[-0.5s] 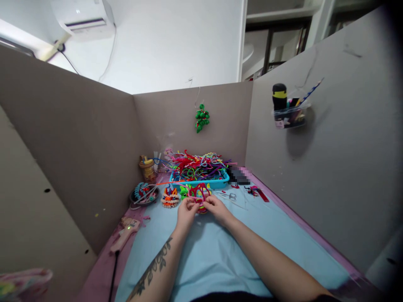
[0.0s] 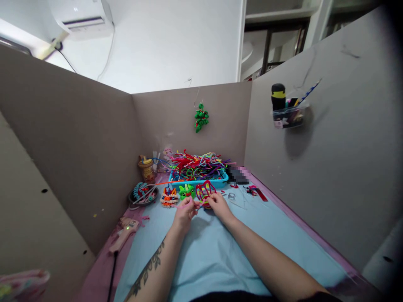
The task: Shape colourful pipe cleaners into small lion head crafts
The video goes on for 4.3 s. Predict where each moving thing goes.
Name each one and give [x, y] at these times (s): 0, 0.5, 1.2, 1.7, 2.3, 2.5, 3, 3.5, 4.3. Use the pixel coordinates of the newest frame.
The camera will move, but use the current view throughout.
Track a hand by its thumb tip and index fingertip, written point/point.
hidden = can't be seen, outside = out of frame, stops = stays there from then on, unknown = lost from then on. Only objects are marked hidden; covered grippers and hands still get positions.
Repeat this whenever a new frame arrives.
red, pink and yellow pipe cleaner lion head: [205, 195] [204, 194] [198, 200] [197, 199] [194, 199] [195, 200] [194, 200] [195, 198] [199, 200]
left hand: [194, 198]/[194, 202] [199, 203]/[196, 196] [197, 203]/[199, 215] [199, 204]/[197, 213] [200, 207]/[201, 207] [200, 209]/[201, 211] [200, 211]/[203, 209] [201, 211]/[202, 208] [200, 210]/[205, 212]
right hand: [208, 198]/[211, 203] [208, 196]/[211, 202] [200, 212]/[201, 207] [200, 208]/[204, 208] [203, 205]/[201, 200] [203, 206]/[202, 206] [203, 209]/[201, 209] [203, 207]/[201, 208] [201, 200]/[203, 205]

